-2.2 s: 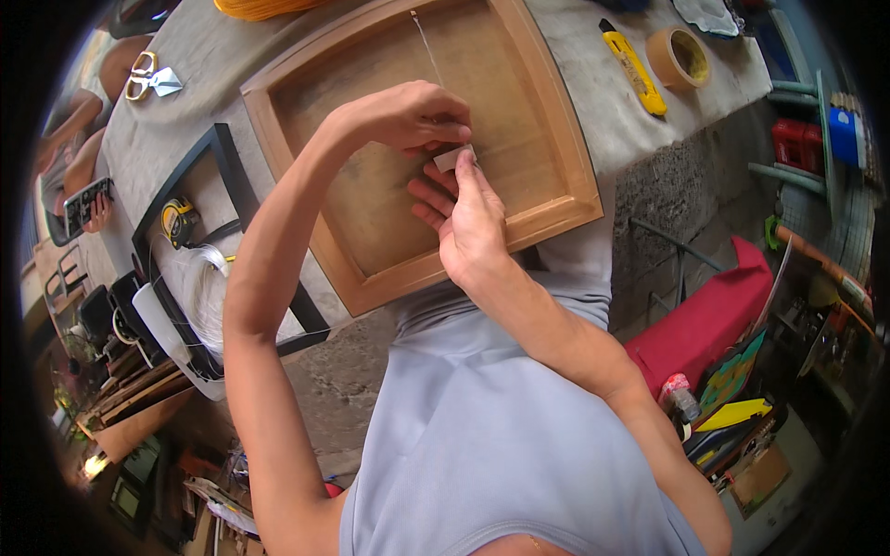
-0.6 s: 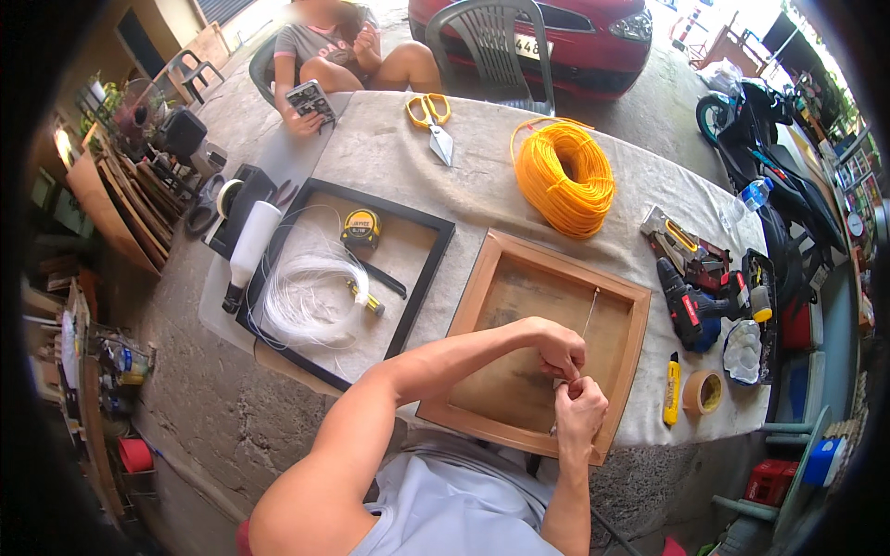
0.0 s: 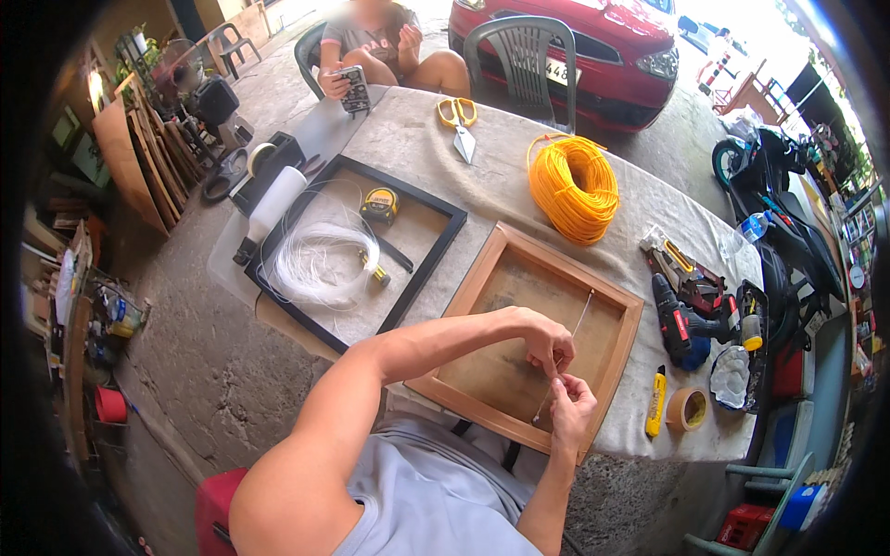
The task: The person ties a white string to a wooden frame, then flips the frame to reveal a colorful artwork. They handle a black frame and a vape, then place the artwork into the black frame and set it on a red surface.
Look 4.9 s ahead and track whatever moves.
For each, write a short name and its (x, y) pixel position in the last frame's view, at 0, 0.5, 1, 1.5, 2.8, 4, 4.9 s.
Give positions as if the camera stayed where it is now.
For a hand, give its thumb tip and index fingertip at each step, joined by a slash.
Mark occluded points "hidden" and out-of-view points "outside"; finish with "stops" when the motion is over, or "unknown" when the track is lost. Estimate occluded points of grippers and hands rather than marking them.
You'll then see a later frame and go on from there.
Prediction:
right hand: (554, 381)/(560, 375) (559, 378)/(590, 360) (544, 375)/(574, 347) (552, 376)/(570, 360) (560, 381)/(584, 358) (550, 383)/(568, 356) (551, 381)/(568, 362)

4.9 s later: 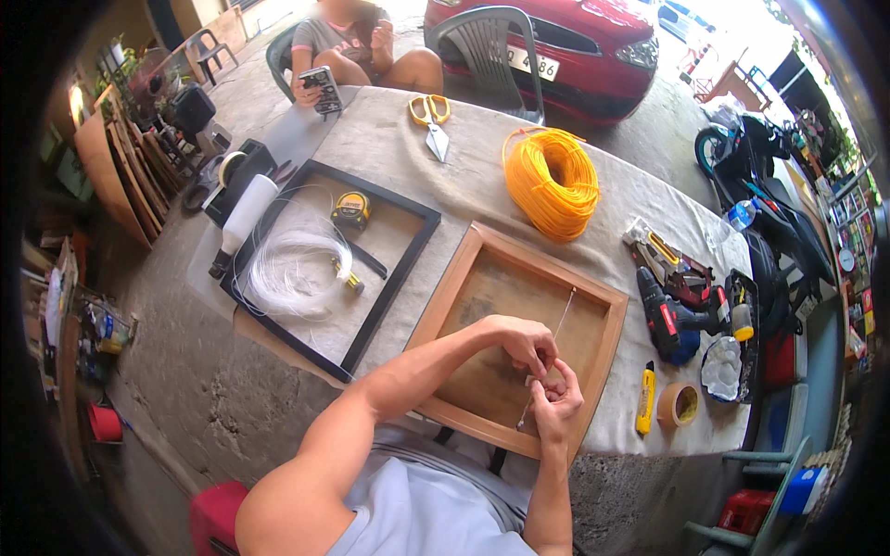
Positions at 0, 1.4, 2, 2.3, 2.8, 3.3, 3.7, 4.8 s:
right hand: (536, 383)/(552, 362) (537, 379)/(553, 361) (536, 381)/(568, 360) (541, 381)/(567, 358) (539, 382)/(558, 362) (535, 380)/(560, 357) (537, 380)/(559, 356) (547, 389)/(548, 394)

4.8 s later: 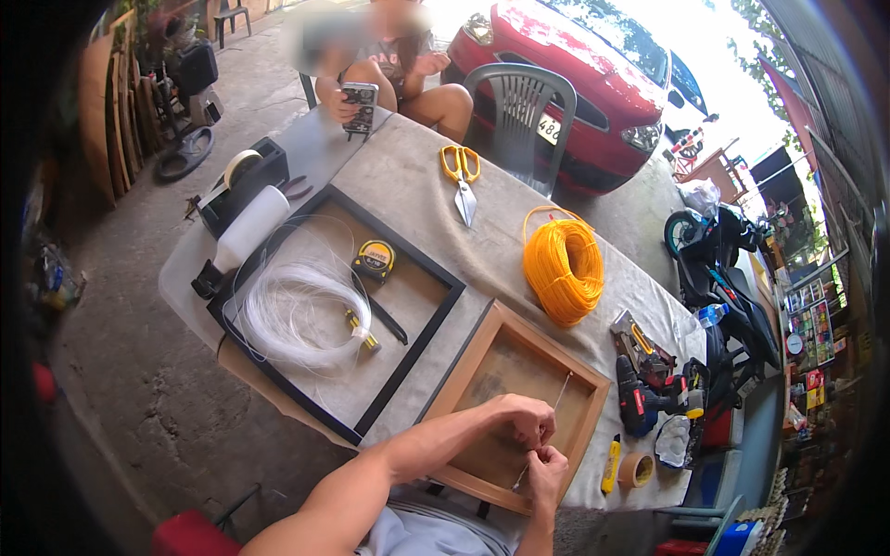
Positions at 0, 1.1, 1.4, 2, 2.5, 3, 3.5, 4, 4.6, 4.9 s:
framed orange flower painting: (515, 407) (515, 407) (515, 407) (515, 407) (506, 425) (492, 385) (477, 402) (526, 436) (391, 481) (351, 529)
white hanging string: (544, 431) (528, 428) (524, 432) (527, 431) (531, 425) hidden hidden hidden hidden hidden
left hand: (533, 449)/(535, 444) (532, 431)/(527, 425) (523, 441)/(513, 442) (536, 436)/(521, 420) (563, 440)/(532, 404) (488, 469)/(471, 408) (430, 405)/(441, 406) (460, 445)/(456, 432) outside/(346, 539) outside/(291, 553)
right hand: (531, 452)/(531, 456) (521, 446)/(517, 447) (520, 448)/(517, 449) (583, 476)/(585, 471) (586, 499)/(585, 497) (564, 484)/(562, 480) (571, 472)/(537, 448) (603, 460)/(592, 439) (557, 412)/(529, 379) (497, 452)/(463, 422)

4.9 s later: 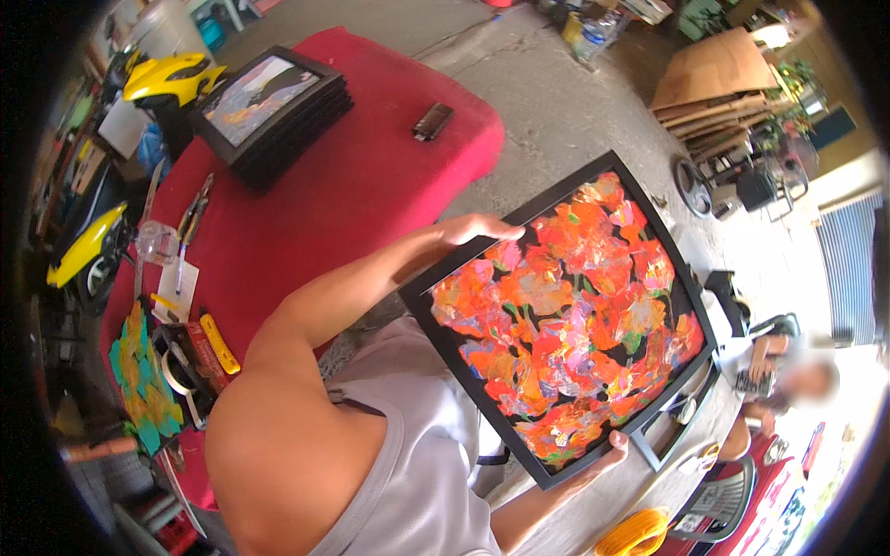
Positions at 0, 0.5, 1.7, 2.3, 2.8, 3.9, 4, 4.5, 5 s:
framed orange flower painting: (563, 317) (577, 308) (545, 489) (535, 477) stops
left hand: (518, 224)/(533, 250) (403, 210)/(399, 188) (585, 447)/(586, 433) (340, 171)/(330, 161) (249, 128)/(239, 145) (229, 110)/(248, 107) (226, 107)/(248, 101) (201, 90)/(229, 81) (216, 110)/(239, 104)
right hand: (623, 440)/(629, 419) (593, 424)/(595, 405) (550, 530)/(550, 530) (573, 443)/(583, 438) (559, 409)/(571, 399) (544, 401)/(556, 395) (543, 401)/(556, 395) (537, 394)/(550, 389) (542, 389)/(554, 384)

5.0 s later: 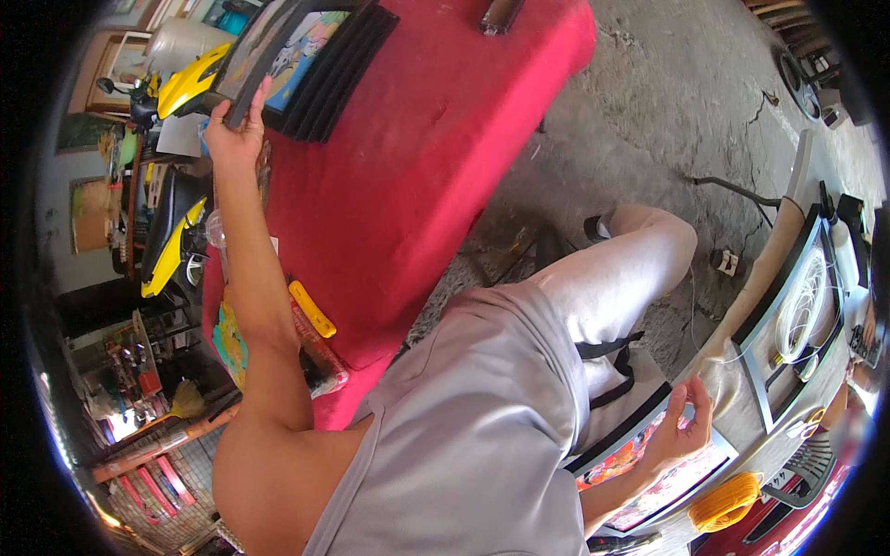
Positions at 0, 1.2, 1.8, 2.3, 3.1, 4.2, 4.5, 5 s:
stack of black framed pictures: (306, 63) (298, 68) (287, 69) (263, 120) (260, 147) (251, 143) stops
black vape: (501, 15) (501, 15) (501, 15) (501, 15) (501, 15) outside hidden hidden
left hand: (224, 103)/(251, 81) (241, 153)/(272, 141) (265, 142)/(272, 128) (255, 206)/(263, 178) (248, 261)/(254, 228) (233, 257)/(243, 230) (248, 239)/(237, 242) (274, 235)/(238, 223)
right hand: (681, 386)/(694, 378) (392, 2)/(405, 6) outside/(373, 5) (335, 45)/(333, 53) (305, 88)/(307, 79) (484, 30)/outside unknown

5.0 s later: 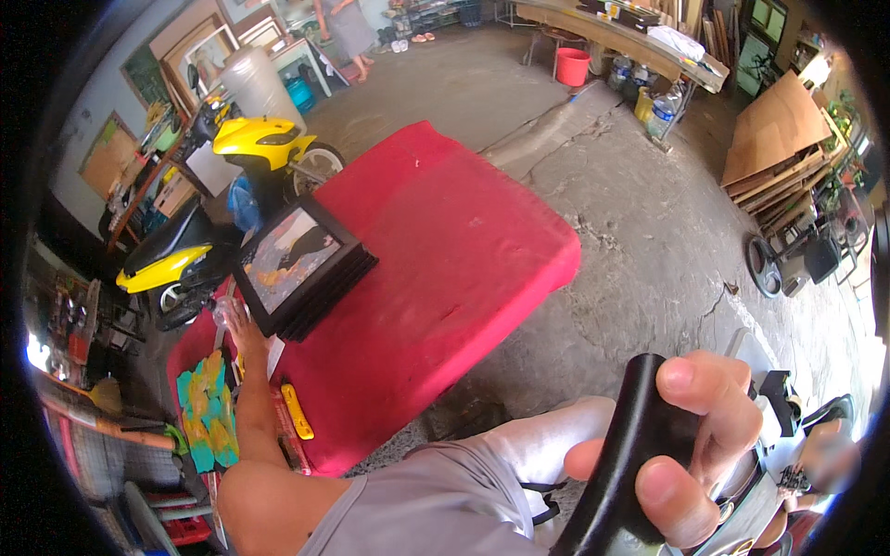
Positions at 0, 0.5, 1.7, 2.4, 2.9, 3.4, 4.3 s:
black vape: (633, 466) (674, 469) (381, 302) (606, 526) (626, 545) outside outside
left hand: (272, 332)/(246, 304) (260, 320)/(248, 300) (398, 313)/(392, 307) (600, 544)/(618, 533) (599, 544)/(605, 538) outside outside
right hand: (580, 481)/(657, 505) (625, 438)/(663, 506) (519, 455)/(550, 433) outside outside outside outside

